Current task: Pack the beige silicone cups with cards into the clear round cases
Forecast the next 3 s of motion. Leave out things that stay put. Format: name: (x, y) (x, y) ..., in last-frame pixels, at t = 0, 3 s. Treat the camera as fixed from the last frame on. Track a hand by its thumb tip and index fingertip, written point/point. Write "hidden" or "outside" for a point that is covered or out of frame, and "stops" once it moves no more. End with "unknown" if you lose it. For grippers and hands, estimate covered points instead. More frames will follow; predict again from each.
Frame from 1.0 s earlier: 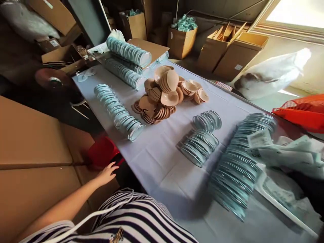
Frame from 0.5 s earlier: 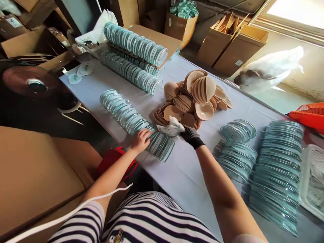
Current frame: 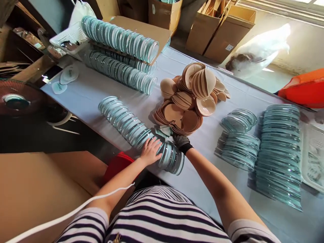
bunch of white printed cards: (165, 134) (171, 138)
stack of beige silicone cups: (180, 119) (172, 128)
left hand: (161, 152)/(162, 143) (161, 119)/(160, 120)

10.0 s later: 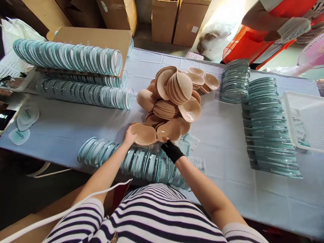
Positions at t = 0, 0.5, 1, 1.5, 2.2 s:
bunch of white printed cards: (186, 144) (186, 144) (186, 144) (186, 144) (175, 150)
left hand: (138, 133)/(136, 126) (140, 133)/(138, 130) (136, 134)/(134, 120) (148, 133)/(154, 124) (166, 138)/(165, 136)
right hand: (165, 139)/(162, 138) (171, 135)/(172, 128) (174, 137)/(179, 126) (185, 139)/(187, 133) (186, 149)/(184, 144)

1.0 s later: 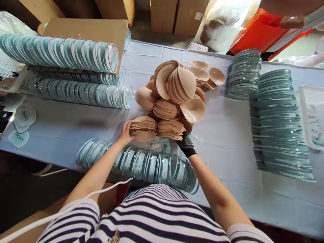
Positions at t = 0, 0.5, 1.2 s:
bunch of white printed cards: (163, 146) (163, 146) (179, 154)
left hand: (135, 134)/(133, 120) (147, 133)/(154, 124) (167, 138)/(166, 135)
right hand: (176, 136)/(181, 124) (187, 139)/(189, 132) (188, 149)/(186, 144)

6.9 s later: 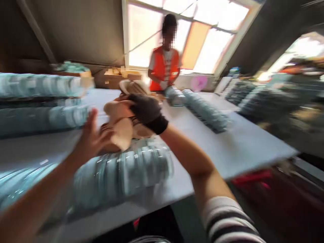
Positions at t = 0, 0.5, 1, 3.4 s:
beige silicone cup pair: hidden hidden (150, 187) (132, 165)

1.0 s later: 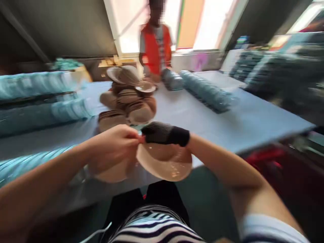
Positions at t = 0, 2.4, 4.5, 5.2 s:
beige silicone cup pair: (139, 161) (124, 145) (131, 146) (126, 130)
white printed card: hidden hidden (123, 151) (128, 136)
left hand: (140, 143)/(137, 153) (115, 123)/(126, 127) (105, 128)/(131, 126) (116, 129)/(117, 127)
right hand: (136, 141)/(138, 145) (131, 158)/(126, 159) (114, 135)/(96, 131) (137, 144)/(138, 127)

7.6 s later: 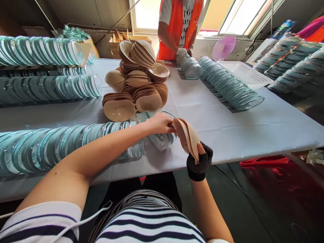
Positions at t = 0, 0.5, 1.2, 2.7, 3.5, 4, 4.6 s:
beige silicone cup pair: (186, 138) (189, 141) (178, 131) (177, 134) (180, 136) (179, 134) (178, 131)
clear round case: (170, 127) (173, 129) (176, 131) (178, 135) (181, 137) (179, 140) (179, 132)
left hand: (176, 132)/(171, 130) (176, 135)/(170, 130) (177, 138)/(178, 111) (173, 128)/(170, 127) (175, 131)/(173, 131) (180, 132)/(188, 125) (138, 150)/(146, 123)
right hand: (191, 150)/(197, 141) (196, 150)/(195, 140) (181, 137)/(181, 127) (180, 143)/(179, 147) (181, 135)/(181, 131) (175, 148)/(186, 130) (171, 146)/(180, 131)

